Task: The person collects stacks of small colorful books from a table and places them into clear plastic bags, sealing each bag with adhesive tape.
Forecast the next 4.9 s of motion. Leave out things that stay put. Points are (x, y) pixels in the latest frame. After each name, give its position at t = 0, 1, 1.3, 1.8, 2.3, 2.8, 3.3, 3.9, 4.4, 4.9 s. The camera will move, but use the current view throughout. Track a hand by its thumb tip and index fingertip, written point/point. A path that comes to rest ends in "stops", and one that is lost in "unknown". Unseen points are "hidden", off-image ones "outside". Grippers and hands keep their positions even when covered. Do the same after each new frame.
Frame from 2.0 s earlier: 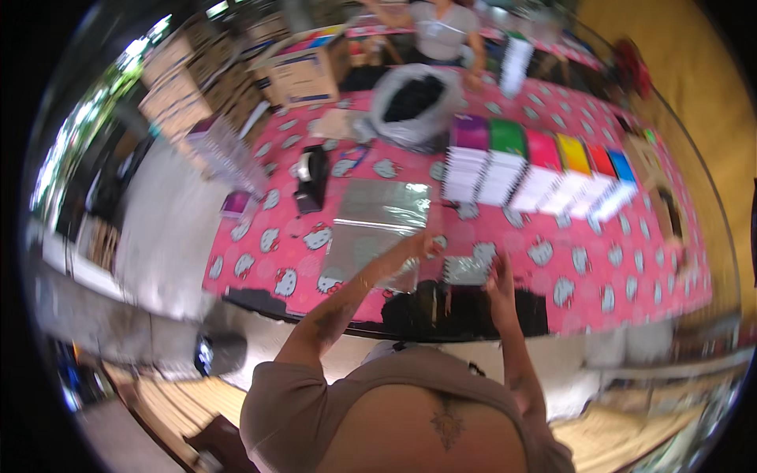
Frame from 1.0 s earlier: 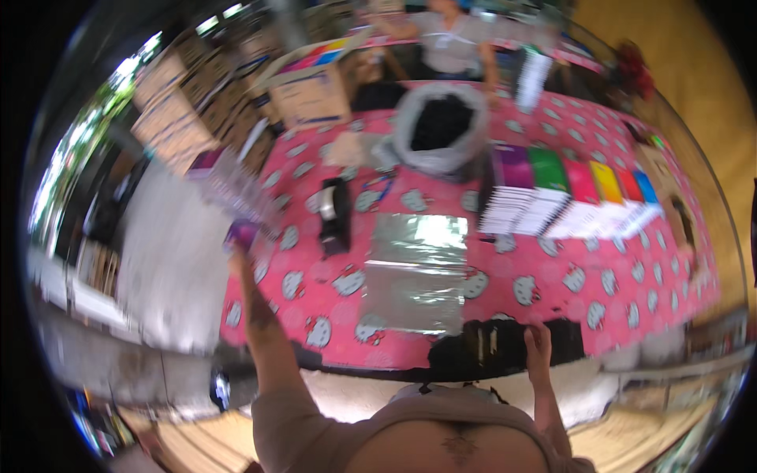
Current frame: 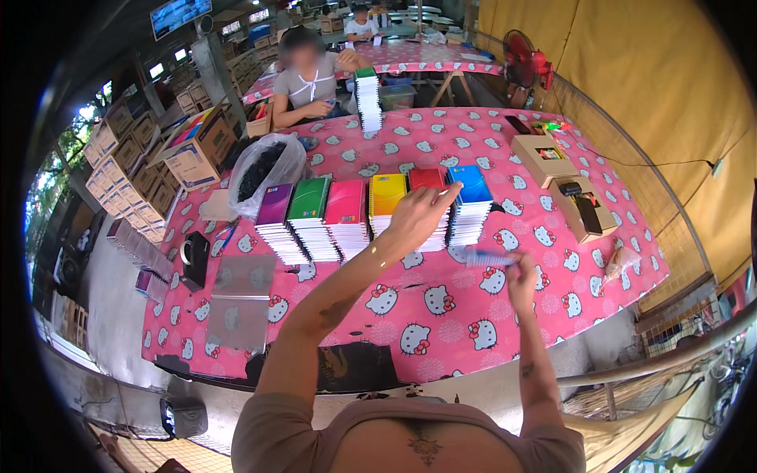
blue spiral notebook: (487, 258) (418, 338) stops
red spiral notebook: (426, 181) (405, 334) (405, 334) (405, 334) (405, 334) (405, 334) (405, 334) hidden hidden hidden
pink spiral notebook: (345, 201) (345, 201) (345, 201) (345, 201) (345, 201) (345, 201) (341, 198) (405, 329) (405, 328) (413, 332)
green spiral notebook: (309, 197) (309, 197) (309, 197) (309, 197) (309, 197) (309, 197) (309, 197) (308, 200) (316, 224) (389, 325)
left hand: (437, 205)/(446, 194) (318, 239)/(310, 207) (323, 236)/(311, 207) (326, 235)/(312, 206) (328, 237)/(312, 206) (328, 234)/(312, 207) (325, 235)/(313, 206) (312, 223)/(313, 205) (314, 249)/(310, 233) (384, 335)/(372, 313)
right hand: (506, 268)/(506, 257) (339, 237)/(329, 208) (362, 169)/(365, 129) (363, 112)/(373, 67) (321, 84)/(344, 41) (315, 240)/(307, 204) (350, 212)/(344, 200) (412, 316)/(413, 297) (414, 312)/(418, 295) (426, 315)/(433, 295)

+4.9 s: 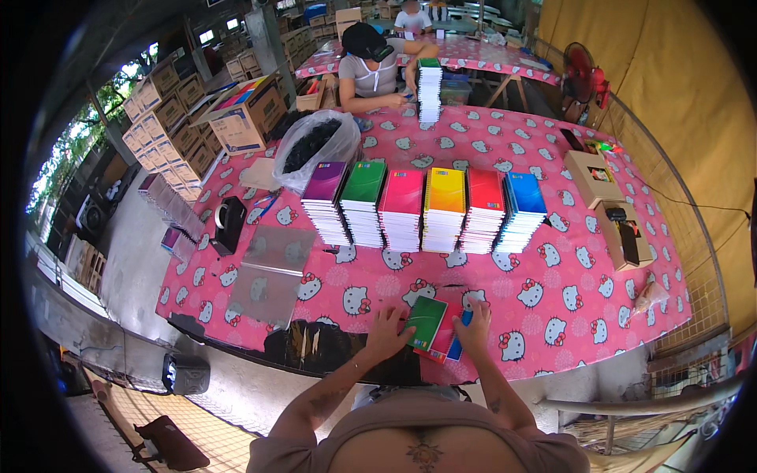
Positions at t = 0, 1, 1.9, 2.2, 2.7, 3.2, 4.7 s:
yellow spiral notebook: (446, 189) (437, 289) (441, 310) hidden hidden hidden hidden
pink spiral notebook: (402, 192) (397, 234) (420, 348) (420, 348) (420, 348) (420, 348) hidden
blue spiral notebook: (525, 193) (525, 193) (513, 242) (449, 326) (451, 330) (451, 330) hidden
green spiral notebook: (363, 182) (363, 182) (362, 184) (426, 319) (427, 323) hidden hidden
purple spiral notebook: (324, 181) (324, 181) (324, 181) (324, 181) (328, 179) (423, 337) hidden
left hand: (414, 331)/(407, 307) (400, 246)/(400, 233) (350, 229)/(354, 210) (423, 356)/(435, 340) (321, 188)/(301, 191) (435, 317)/(445, 307) (369, 356)/(364, 320)
right hand: (459, 317)/(470, 299) (442, 321)/(435, 308) (501, 274)/(504, 265) (455, 333)/(460, 321) (454, 332)/(465, 316) (462, 324)/(452, 324) (353, 354)/(383, 318)

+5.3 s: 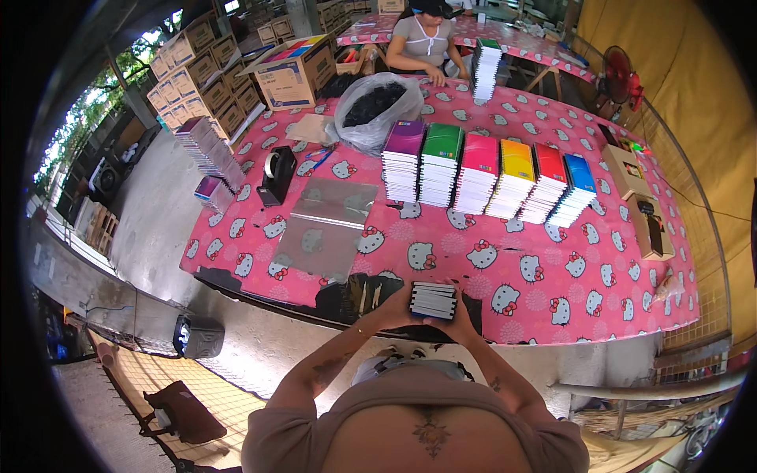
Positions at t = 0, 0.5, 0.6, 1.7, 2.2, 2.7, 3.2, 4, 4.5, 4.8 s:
green spiral notebook: hidden hidden hidden hidden hidden hidden (397, 269) (396, 284) hidden hidden
left hand: (429, 325)/(428, 282) (441, 276)/(431, 276) (440, 275)/(432, 274) (440, 276)/(431, 274) (441, 278)/(433, 272) (431, 287)/(443, 278) (378, 260)/(376, 251) (397, 289)/(398, 281) (422, 319)/(415, 278) (428, 318)/(423, 280)
right hand: (425, 321)/(444, 280) (425, 320)/(457, 284) (424, 321)/(456, 286) (425, 318)/(453, 287) (425, 318)/(452, 287) (429, 318)/(444, 284) (428, 318)/(435, 285) (427, 325)/(436, 299) (423, 315)/(444, 281) (420, 318)/(440, 282)

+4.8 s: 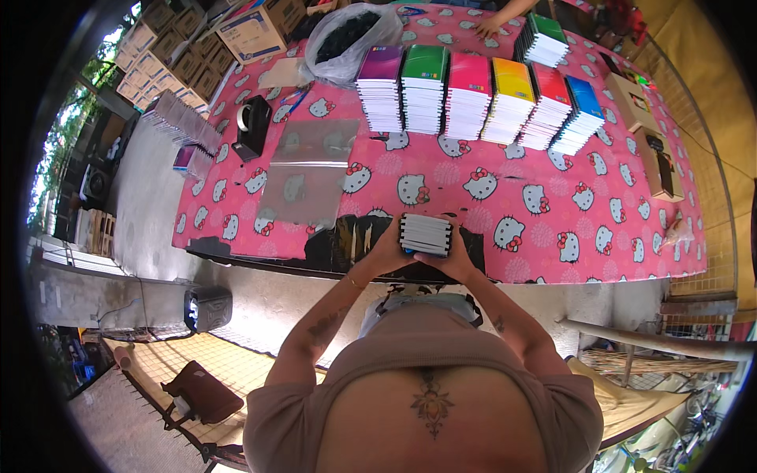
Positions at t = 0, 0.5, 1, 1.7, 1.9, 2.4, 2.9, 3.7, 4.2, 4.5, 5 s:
bundle of assorted spiral notebooks: (426, 235) (428, 234) (265, 203) (308, 194) stops
clear plastic wrapping sheet: (307, 171) (307, 171) (310, 168) (318, 199) (318, 199) (318, 199) (317, 197) (302, 209) (310, 199) (309, 197) (320, 189)
left hand: (425, 258)/(416, 216) (429, 260)/(426, 211) (263, 198)/(261, 206) (310, 185)/(300, 196) (296, 184)/(300, 197) (289, 194)/(296, 195) (292, 243)/(294, 240) (277, 203)/(279, 199) (288, 199)/(291, 193) (285, 193)/(289, 187) (329, 154)/(329, 151)
right hand: (417, 259)/(435, 217) (415, 253)/(427, 213) (331, 197)/(332, 158) (347, 202)/(360, 182) (342, 197)/(354, 194) (350, 203)/(355, 195) (345, 247)/(343, 241) (338, 202)/(340, 196) (304, 222)/(303, 199) stops

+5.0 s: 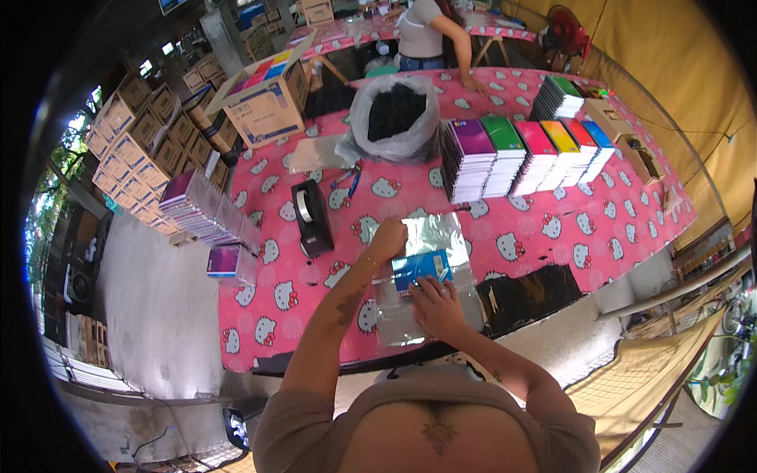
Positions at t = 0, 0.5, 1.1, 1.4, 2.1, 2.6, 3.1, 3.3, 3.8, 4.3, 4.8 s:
bundle of assorted spiral notebooks: (422, 271) (422, 271) (422, 271) (422, 271) (422, 271) (422, 271) (422, 271) (418, 272) (421, 280) (426, 286) (428, 288)
clear plastic wrapping sheet: (422, 270) (422, 268) (421, 272) (421, 272) (421, 272) (420, 271) (420, 273) (419, 274) (421, 280) (426, 286) (428, 289)
left hand: (406, 234)/(403, 231) (409, 231)/(411, 223) (416, 279)/(417, 271) (420, 285)/(418, 272) (309, 236)/(308, 237) (306, 256)/(305, 262) (417, 284)/(400, 292) (429, 294)/(415, 284) (387, 283)/(384, 269) (308, 235)/(310, 235) (375, 276)/(379, 265)
right hand: (416, 309)/(413, 285) (422, 307)/(415, 285) (417, 308)/(414, 286) (419, 302)/(420, 274) (441, 293)/(433, 274) (440, 294)/(434, 280) (435, 296)/(432, 281) (427, 284)/(423, 267) (440, 238)/(428, 241) (428, 294)/(420, 277) (419, 297)/(413, 275)

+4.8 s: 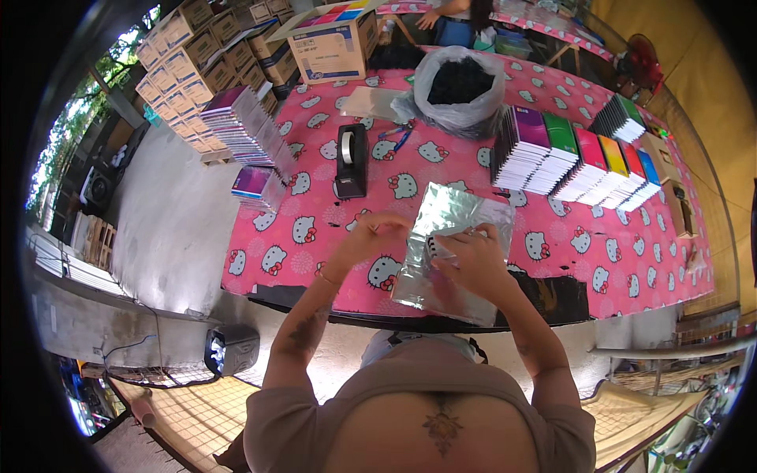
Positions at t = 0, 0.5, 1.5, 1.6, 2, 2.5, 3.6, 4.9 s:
bundle of assorted spiral notebooks: (451, 258) (454, 251) (450, 245) (451, 251) (450, 257) (445, 242) (444, 247) (439, 222)
clear plastic wrapping sheet: (451, 258) (453, 250) (448, 244) (450, 251) (448, 257) (443, 242) (443, 247) (437, 222)
left hand: (401, 232)/(408, 222) (430, 237)/(439, 234) (435, 236)/(437, 223) (439, 249)/(440, 229) (441, 243)/(443, 234) (415, 211)/(403, 200) (412, 206)/(409, 205) (432, 241)/(416, 216)
right hand: (439, 264)/(439, 241) (465, 268)/(474, 236) (455, 247)/(446, 214) (458, 257)/(451, 227) (455, 249)/(452, 238) (449, 234)/(455, 215) (451, 233)/(459, 218) (449, 262)/(445, 250)

